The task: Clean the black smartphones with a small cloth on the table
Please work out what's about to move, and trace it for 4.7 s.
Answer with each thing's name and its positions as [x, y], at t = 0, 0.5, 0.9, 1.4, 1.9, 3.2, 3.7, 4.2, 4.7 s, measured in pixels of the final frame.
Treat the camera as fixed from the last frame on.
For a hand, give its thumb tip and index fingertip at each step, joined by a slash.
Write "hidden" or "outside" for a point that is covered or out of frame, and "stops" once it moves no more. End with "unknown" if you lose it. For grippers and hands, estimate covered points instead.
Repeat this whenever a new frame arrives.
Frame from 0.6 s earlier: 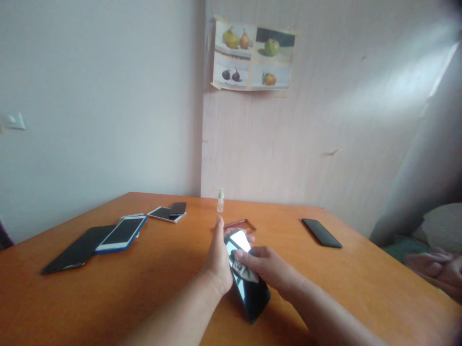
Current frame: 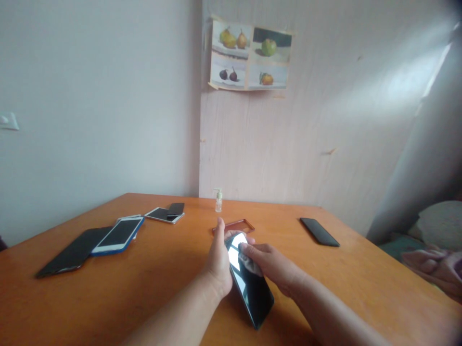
black smartphone: [250, 279] [254, 284] [257, 292] [257, 291] [248, 282] [245, 277] stops
small grey patterned cloth: [250, 262] [251, 259] [246, 267] [247, 264] [246, 282] hidden [268, 294] [270, 297] [269, 314]
left hand: [222, 220]/[242, 236] [228, 222]/[245, 238] [231, 224]/[251, 240] [231, 224]/[249, 244] [223, 222]/[243, 238] [219, 221]/[242, 234] [219, 220]/[241, 235] stops
right hand: [243, 244]/[241, 262] [245, 240]/[240, 258] [240, 250]/[235, 255] [239, 249]/[240, 256] [237, 275]/[237, 262] unknown

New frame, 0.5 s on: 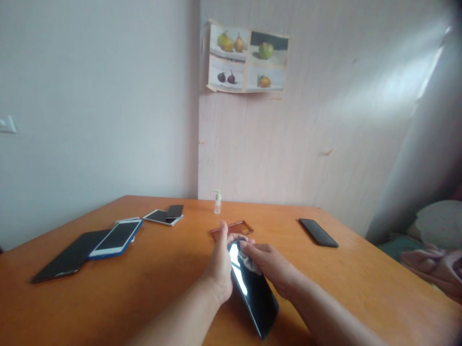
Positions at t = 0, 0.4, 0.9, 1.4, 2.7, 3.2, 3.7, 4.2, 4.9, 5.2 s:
black smartphone: [253, 286] [256, 294] [256, 293] [247, 284] [244, 279] [242, 276] stops
small grey patterned cloth: [250, 260] [245, 269] [246, 266] [245, 284] hidden [268, 296] [270, 299] [268, 316] [263, 307] [257, 300]
left hand: [226, 224]/[244, 240] [229, 226]/[249, 241] [229, 226]/[248, 246] [221, 223]/[241, 239] [218, 223]/[241, 236] [218, 222]/[240, 236] [218, 223]/[239, 236] [214, 222]/[237, 234] stops
right hand: [243, 241]/[239, 260] [239, 252]/[234, 257] [238, 251]/[239, 258] [236, 277]/[236, 264] unknown

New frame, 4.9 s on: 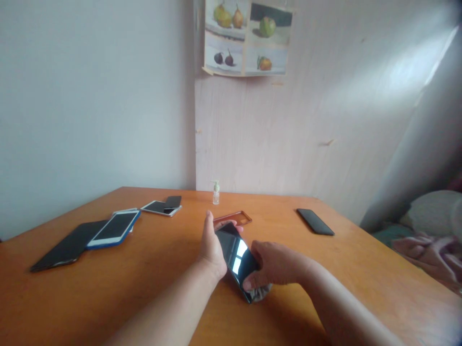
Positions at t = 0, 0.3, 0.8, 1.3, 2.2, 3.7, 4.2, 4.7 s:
black smartphone: [238, 260] [236, 262] [239, 261] [242, 262] [246, 268] [250, 278] stops
small grey patterned cloth: [260, 290] [254, 284] [254, 273] [251, 263] [244, 258] [248, 246] [242, 254] [247, 249]
left hand: [211, 211]/[233, 223] [211, 211]/[233, 223] [214, 212]/[233, 222] [215, 212]/[235, 224] [220, 213]/[241, 225] [226, 215]/[245, 229] stops
right hand: [251, 285]/[260, 262] [248, 276]/[255, 258] [244, 272]/[251, 253] [239, 258]/[250, 248] [237, 247]/[244, 248] [241, 232]/[247, 220] stops

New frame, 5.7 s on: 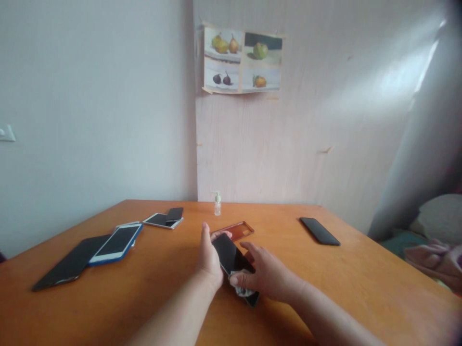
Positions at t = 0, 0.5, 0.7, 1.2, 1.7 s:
black smartphone: [235, 267] [245, 259] [248, 256] [254, 260] [250, 263]
small grey patterned cloth: [244, 289] [263, 282] [268, 277] [276, 274] [272, 272]
left hand: [206, 223]/[225, 234] [230, 230]/[233, 236] [236, 235]/[236, 238] [245, 250]/[236, 252] [244, 253]/[231, 260]
right hand: [234, 281]/[241, 245] [253, 275]/[250, 237] [258, 272]/[254, 236] [267, 272]/[258, 238] [266, 275]/[256, 242]

